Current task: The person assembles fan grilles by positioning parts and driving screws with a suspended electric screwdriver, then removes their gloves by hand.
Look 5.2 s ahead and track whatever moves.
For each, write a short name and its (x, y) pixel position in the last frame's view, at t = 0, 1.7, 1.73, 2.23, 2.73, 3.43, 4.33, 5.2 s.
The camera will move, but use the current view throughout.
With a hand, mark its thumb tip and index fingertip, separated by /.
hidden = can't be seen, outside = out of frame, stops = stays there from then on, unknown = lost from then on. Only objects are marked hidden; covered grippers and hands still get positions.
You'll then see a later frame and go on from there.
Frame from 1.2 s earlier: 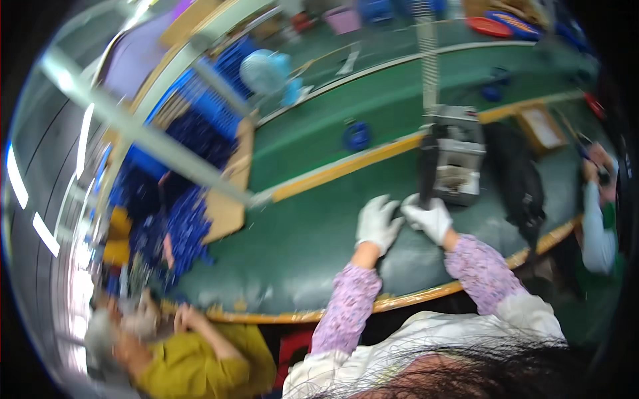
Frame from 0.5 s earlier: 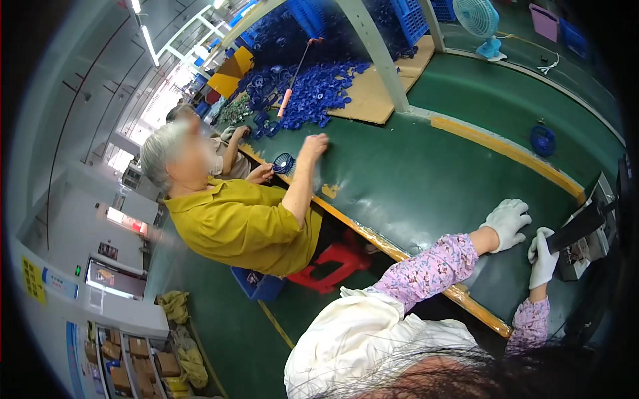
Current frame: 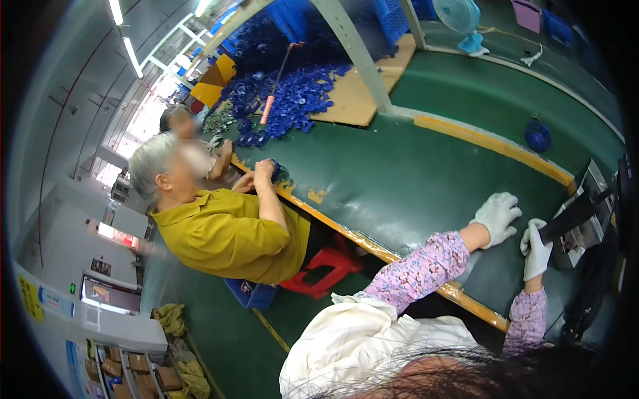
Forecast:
black electric screwdriver: (567, 219) (543, 198) (542, 197) (547, 198) (546, 198) hidden (546, 200) (545, 200)
left hand: (512, 232)/(517, 216) (498, 224)/(504, 207) stops
right hand: (532, 224)/(530, 223) (515, 217)/(514, 219) stops

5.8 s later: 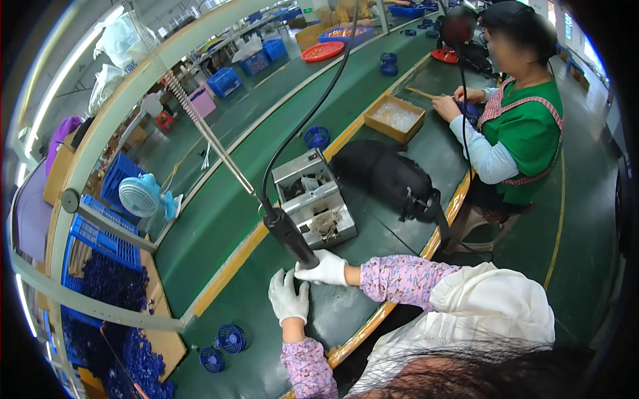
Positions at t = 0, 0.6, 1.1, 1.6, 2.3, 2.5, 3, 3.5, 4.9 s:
black electric screwdriver: (291, 237) (291, 235) (291, 238) (319, 218) (316, 186) (320, 196) (321, 245) (323, 196) (318, 196)
blue fan grille: (232, 338) (232, 338) (232, 338) (232, 338) (294, 286) (323, 275) (333, 278) (338, 275) (364, 278)
blue fan grille: (212, 359) (212, 359) (212, 359) (212, 359) (257, 291) (281, 278) (290, 277) (296, 279) (321, 274)
right hand: (295, 275)/(299, 273) (295, 275)/(300, 272) (296, 275)/(300, 273) (310, 267)/(306, 262) (294, 202)/(294, 189) (299, 216)/(296, 202) (305, 266)/(301, 254) (299, 216)/(297, 203) (298, 210)/(294, 201)

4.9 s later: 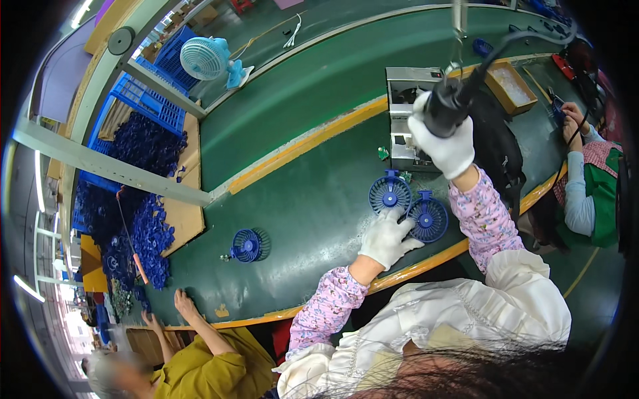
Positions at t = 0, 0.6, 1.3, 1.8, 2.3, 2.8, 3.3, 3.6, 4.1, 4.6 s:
black electric screwdriver: (441, 115) (404, 163) (400, 149) (395, 147) (396, 150) (439, 122) (413, 144) (386, 159) (424, 144) (457, 103)
blue fan grille: (426, 219) (423, 223) (424, 220) (424, 222) (424, 222) (424, 222) (424, 225) (419, 228) (352, 192) (279, 119)
blue fan grille: (390, 196) (386, 198) (386, 197) (399, 206) (399, 205) (391, 199) (383, 203) (378, 208) (308, 196) (232, 145)
left hand: (418, 244)/(412, 225) (418, 243)/(411, 225) (418, 242)/(411, 222) (393, 204)/(382, 194) (392, 202)/(387, 193) (392, 217)/(386, 199) (420, 245)/(411, 223) (421, 244)/(412, 222) (370, 205)/(357, 192) (265, 253)/(253, 259)
right hand: (412, 119)/(414, 108) (378, 179)/(381, 167) (375, 164)/(376, 152) (372, 170)/(374, 152) (373, 170)/(375, 159) (403, 132)/(407, 117) (382, 163)/(381, 144) (360, 179)/(361, 167) (401, 150)/(394, 129) (427, 102)/(427, 88)

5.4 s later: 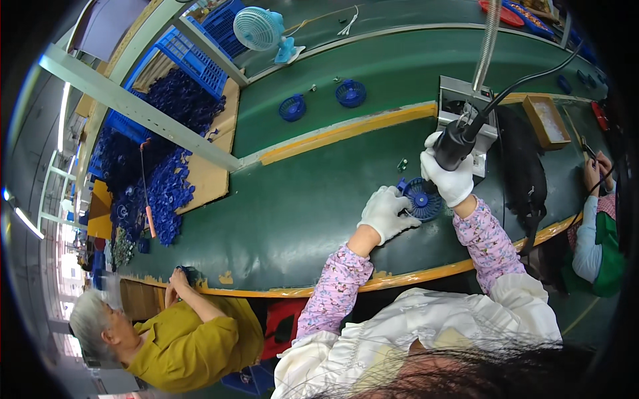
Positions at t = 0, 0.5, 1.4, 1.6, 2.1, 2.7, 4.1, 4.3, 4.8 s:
black electric screwdriver: (451, 148) (455, 144) (432, 174) (433, 174) (502, 118) (455, 152) (423, 164) (417, 165) (452, 131)
blue fan grille: (422, 199) (417, 201) (411, 202) (408, 204) (307, 112) stops
blue fan grille: hidden hidden (261, 205) (261, 205) (263, 201) (420, 199) (412, 210) (412, 210) (289, 145)
left hand: (415, 223)/(407, 210) (420, 223)/(410, 210) (417, 222)/(409, 210) (418, 223)/(410, 209) (261, 197)/(261, 207) (412, 223)/(401, 212) (414, 223)/(404, 211) (415, 223)/(405, 210) (307, 178)/(292, 172)
right hand: (419, 158)/(425, 147) (426, 156)/(428, 143) (406, 186)/(410, 173) (403, 191)/(408, 175) (472, 114)/(477, 105) (423, 160)/(429, 146) (395, 178)/(400, 165) (392, 179)/(396, 166) (420, 169)/(414, 153)

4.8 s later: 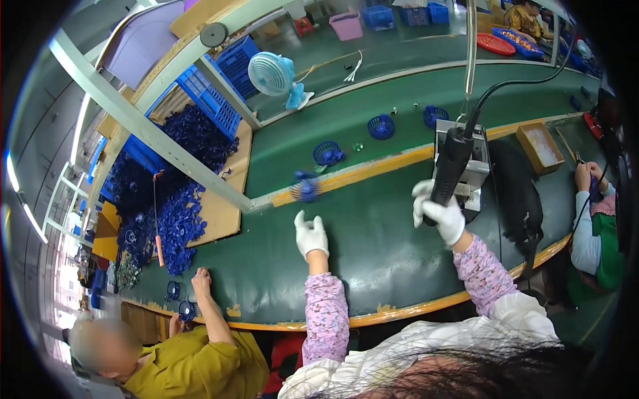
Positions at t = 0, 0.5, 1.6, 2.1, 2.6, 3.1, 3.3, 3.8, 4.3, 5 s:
black electric screwdriver: (449, 170) (428, 184) (412, 181) (410, 182) (411, 184) (411, 183) (411, 184) (411, 182) (414, 181) (451, 175)
blue fan grille: (305, 187) (329, 154) stops
left hand: (318, 218)/(304, 213) (363, 226)/(358, 222) (357, 227)/(353, 222) (355, 227)/(352, 222) (356, 228)/(352, 222) (357, 229)/(352, 222) (358, 230)/(353, 222) (356, 229)/(352, 221) (360, 231)/(354, 223) (373, 225)/(367, 220)
right hand: (422, 207)/(416, 192) (403, 221)/(409, 226) (398, 219)/(403, 224) (396, 221)/(402, 225) (397, 221)/(403, 225) (396, 221)/(402, 226) (396, 221)/(403, 225) (396, 220)/(402, 224) (397, 222)/(404, 228) (419, 210)/(425, 212)

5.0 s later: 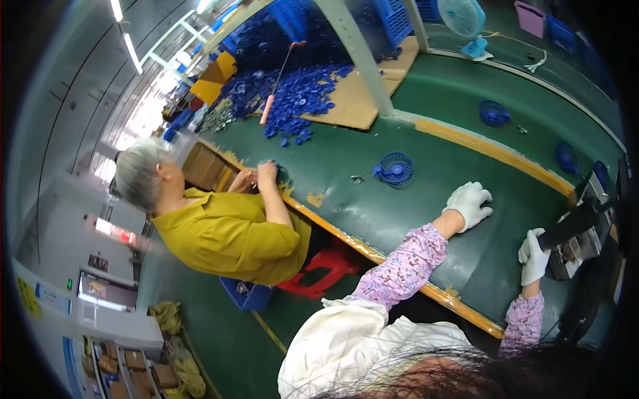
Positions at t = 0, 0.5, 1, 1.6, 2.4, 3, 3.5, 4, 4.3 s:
black electric screwdriver: (569, 225) (571, 225) (568, 225) (569, 225) (602, 233) (558, 267) (590, 267) (574, 262) (561, 258)
blue fan grille: (395, 169) (395, 169) (425, 165) (432, 171) (513, 270) (515, 272) (511, 278) (514, 287) (514, 286)
blue fan grille: hidden (367, 171) (367, 171) (366, 169) (514, 226) (514, 229) (515, 234) (519, 243) (519, 241)
left hand: (488, 210)/(485, 201) (489, 211)/(487, 202) (445, 169)/(435, 164) (390, 172)/(392, 165) (491, 279)/(497, 260) (499, 286)/(503, 266) (492, 290)/(499, 269) (494, 297)/(502, 277) (494, 297)/(502, 277)
right hand: (529, 229)/(531, 236) (531, 230)/(532, 236) (529, 230)/(532, 236) (528, 231)/(530, 237) (590, 216)/(596, 211) (535, 258)/(546, 252) (569, 248)/(581, 242) (554, 249)/(564, 243) (536, 251)/(545, 244)

